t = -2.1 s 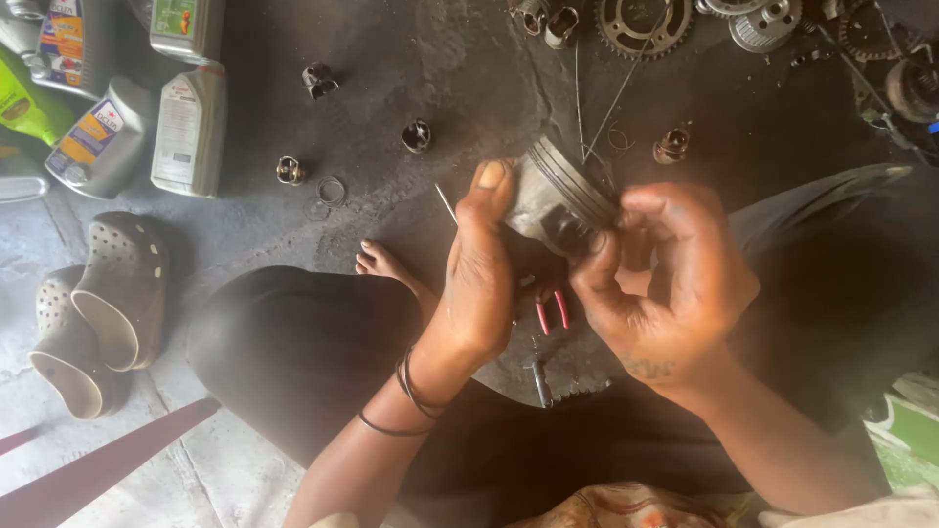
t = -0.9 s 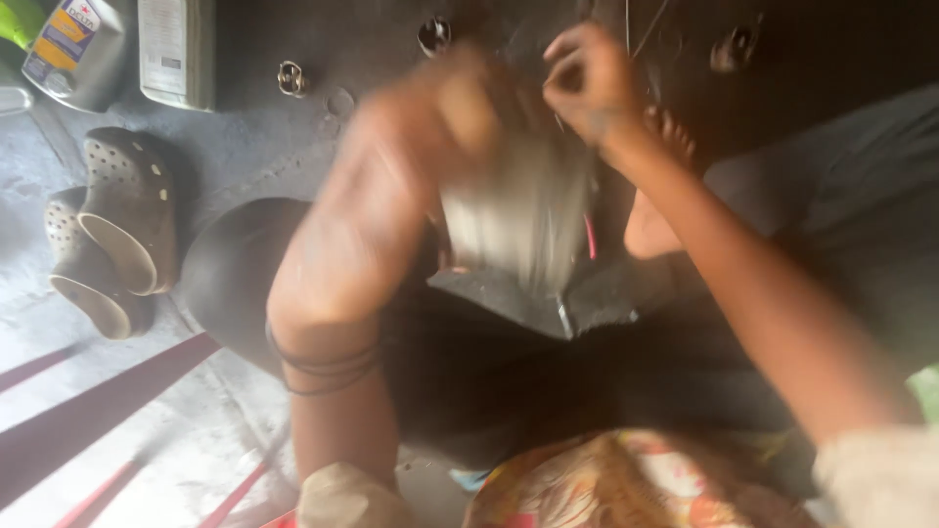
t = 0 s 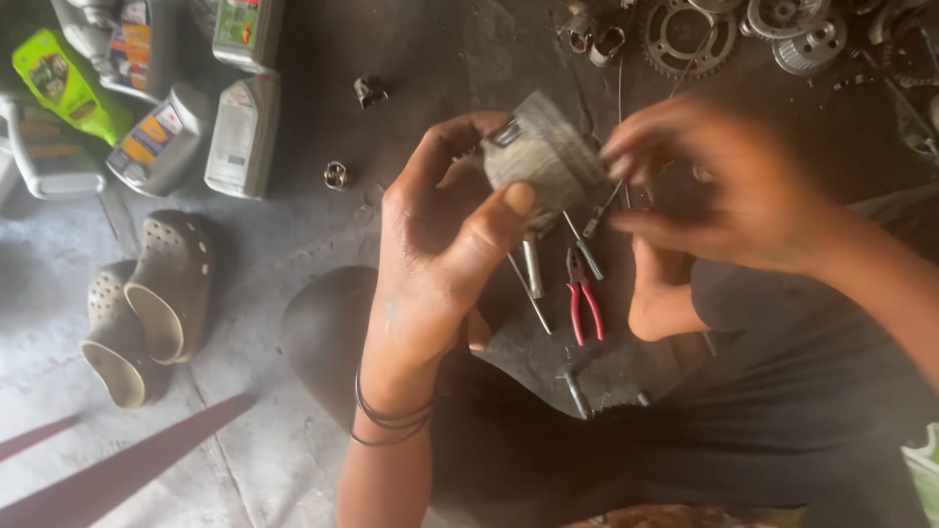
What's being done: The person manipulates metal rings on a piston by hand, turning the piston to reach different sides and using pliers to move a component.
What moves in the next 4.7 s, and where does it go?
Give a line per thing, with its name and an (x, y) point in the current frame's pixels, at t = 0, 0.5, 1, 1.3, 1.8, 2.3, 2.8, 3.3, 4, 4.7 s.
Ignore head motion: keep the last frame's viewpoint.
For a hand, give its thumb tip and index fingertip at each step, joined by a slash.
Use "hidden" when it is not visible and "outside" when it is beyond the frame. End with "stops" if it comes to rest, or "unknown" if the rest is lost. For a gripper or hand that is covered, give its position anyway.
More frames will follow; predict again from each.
large grey metal piston: (543, 158) (641, 208) (653, 258) (658, 270) (652, 272) (660, 279) (684, 274) (667, 273) (670, 291) (659, 253)
left hand: (530, 193)/(513, 122) (628, 275)/(599, 174) (648, 328)/(639, 182) (650, 350)/(647, 209) (651, 350)/(655, 208) (643, 352)/(665, 223) (665, 342)/(690, 225) (674, 362)/(658, 209) (670, 389)/(637, 236) (672, 350)/(611, 229)
right hand: (618, 233)/(614, 153) (650, 266)/(721, 204) (666, 332)/(725, 255) (672, 325)/(737, 274) (680, 291)/(726, 281) (694, 341)/(739, 260) (713, 338)/(787, 180) (713, 332)/(760, 165) (712, 373)/(776, 274) (668, 324)/(724, 318)

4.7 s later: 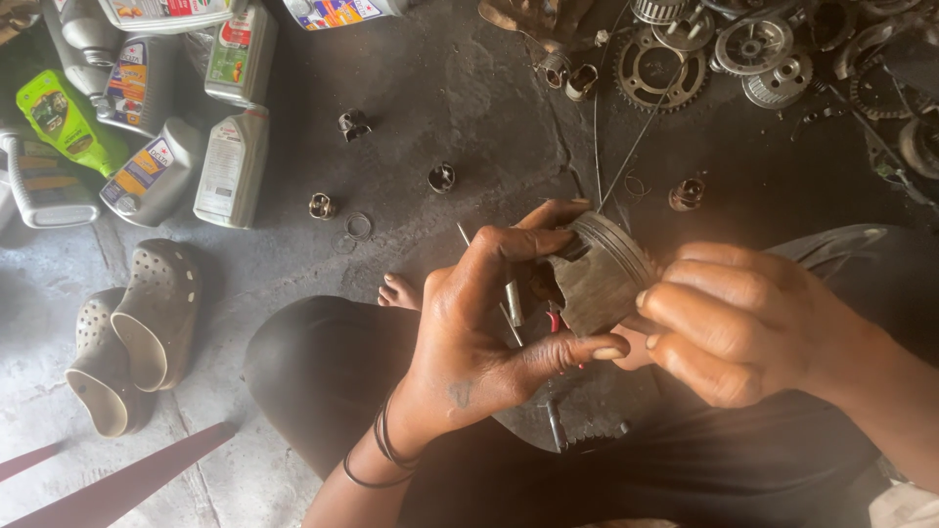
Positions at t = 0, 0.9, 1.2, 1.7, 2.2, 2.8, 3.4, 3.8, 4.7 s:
large grey metal piston: (602, 273) (584, 242) (580, 235) (563, 218) (563, 222) (545, 241) (535, 303) (533, 307) (496, 187)
thin metal piston ring: hidden hidden hidden hidden hidden (561, 226) (544, 269) (605, 228) hidden
left hand: (607, 361)/(552, 250) (589, 281)/(558, 231) (580, 267)/(553, 230) (562, 249)/(531, 213) (546, 242)/(528, 209) (490, 212)/(559, 215) (489, 195)/(562, 248) (565, 245)/(554, 281) (477, 159)/(498, 147)
right hand: (619, 341)/(666, 334) (621, 326)/(667, 286) (620, 309)/(652, 245) (625, 236)/(665, 180) (599, 234)/(653, 186) (597, 258)/(619, 219) (604, 282)/(580, 243) (646, 208)/(641, 186) (518, 231)/(517, 217)

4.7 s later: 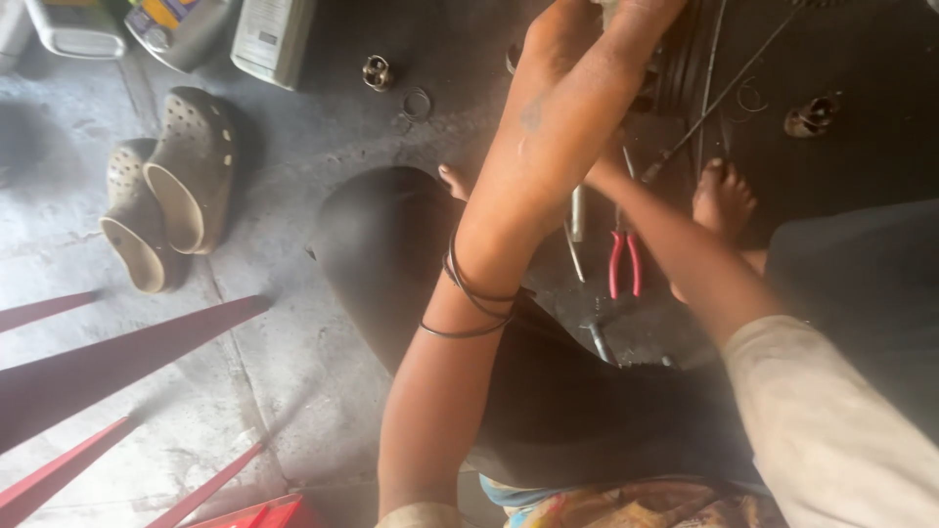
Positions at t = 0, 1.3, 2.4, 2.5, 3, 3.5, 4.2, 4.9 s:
large grey metal piston: (660, 51) (788, 149) (775, 206) (778, 212) (786, 221) (783, 223) (805, 187) (744, 103)
thin metal piston ring: hidden hidden hidden hidden (831, 206) (830, 190) (837, 161) (803, 109)
left hand: outside (801, 75)/(736, 133) (803, 247)/(770, 121) (795, 267)/(771, 131) (820, 299)/(772, 165) (821, 286)/(806, 189) (765, 241)/(834, 230) (733, 217)/(703, 72)
right hand: (580, 143)/(580, 127) (792, 214)/(841, 48) (797, 276)/(831, 100) (796, 288)/(827, 115) (820, 300)/(783, 134) (828, 265)/(792, 116) (895, 152)/(810, 68) (863, 86)/(844, 44)

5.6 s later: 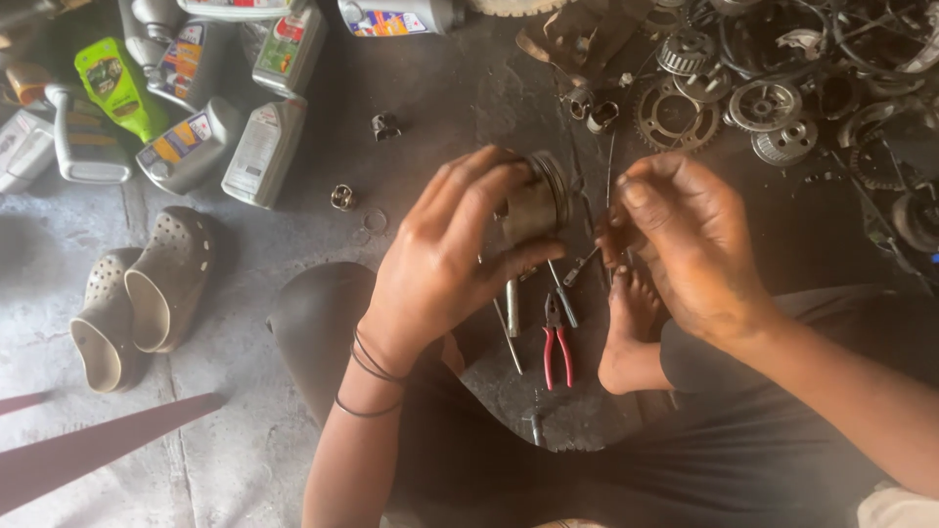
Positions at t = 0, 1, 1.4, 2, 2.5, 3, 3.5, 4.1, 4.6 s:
large grey metal piston: (528, 198) (455, 170) (371, 133) hidden hidden (421, 145) (503, 124) (506, 145) (500, 141)
thin metal piston ring: (609, 198) (556, 228) (517, 234) (495, 238) (503, 224) (559, 150) (583, 104) (541, 146) (519, 168)
left hand: (551, 251)/(517, 166) (528, 222)/(433, 156) (410, 128)/(354, 129) (378, 103)/(362, 114) (377, 101)/(364, 101) (425, 137)/(451, 141) (511, 146)/(490, 107) (513, 177)/(499, 149) (504, 183)/(490, 155)
right hand: (633, 196)/(626, 191) (579, 230)/(570, 236) (549, 215)/(547, 217) (492, 241)/(498, 235) (503, 229)/(511, 211) (578, 153)/(576, 120) (601, 85)/(598, 76) (530, 163)/(530, 159) (532, 160)/(537, 151)

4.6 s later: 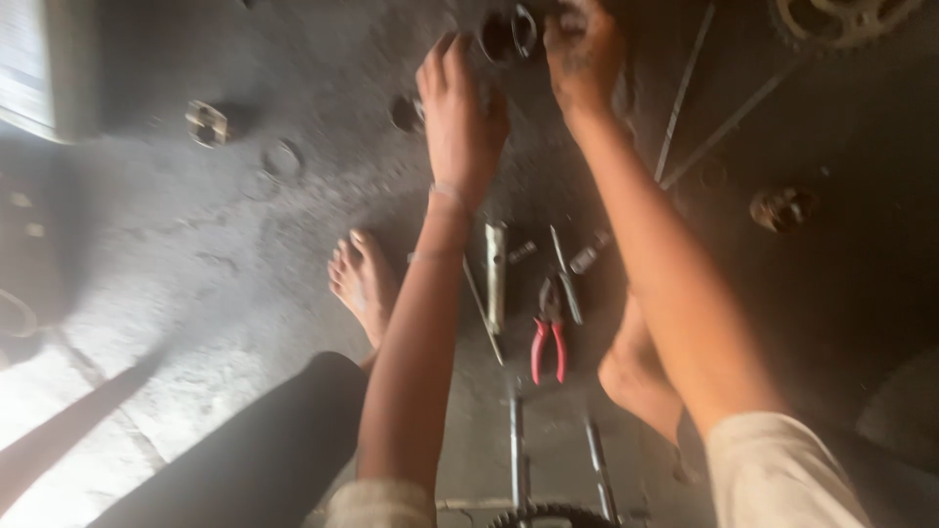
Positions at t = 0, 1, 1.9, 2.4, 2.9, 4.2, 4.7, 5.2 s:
small dark metal piston: (406, 113) (406, 113) (406, 113) (406, 113) (406, 113) (406, 113) (406, 113) (324, 146)
left hand: (496, 88)/(469, 36) (483, 133)/(451, 128) (456, 51)/(451, 41) (460, 51)/(464, 51) (338, 94)/(322, 79) (403, 262)/(395, 260) (418, 254)/(410, 247) (413, 255)/(410, 250)
right hand: (550, 14)/outside (563, 60)/(563, 54) (570, 61)/(567, 57) (568, 58)/(563, 58) (549, 52)/(560, 44) unknown

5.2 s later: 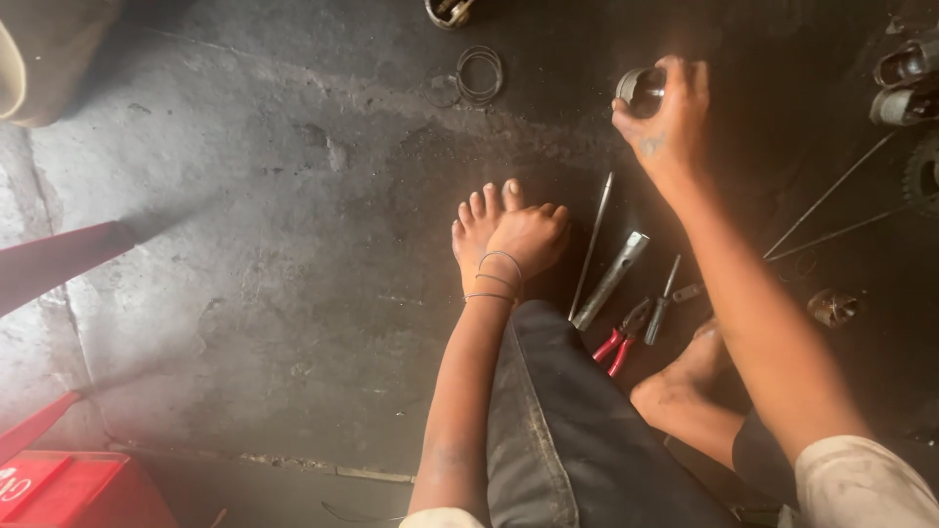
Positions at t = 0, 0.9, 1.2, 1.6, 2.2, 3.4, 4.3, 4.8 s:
left hand: (559, 225)/(548, 218) (556, 221)/(537, 208) (547, 227)/(539, 220) (545, 223)/(527, 197) (558, 213)/(536, 206) (430, 63)/(411, 53) unknown
right hand: (617, 103)/(656, 67) (571, 30)/outside (573, 149)/(590, 113) (507, 139)/(513, 100) (682, 258)/(671, 225) (745, 436)/(743, 365) (730, 433)/(725, 359) (738, 450)/(738, 380)

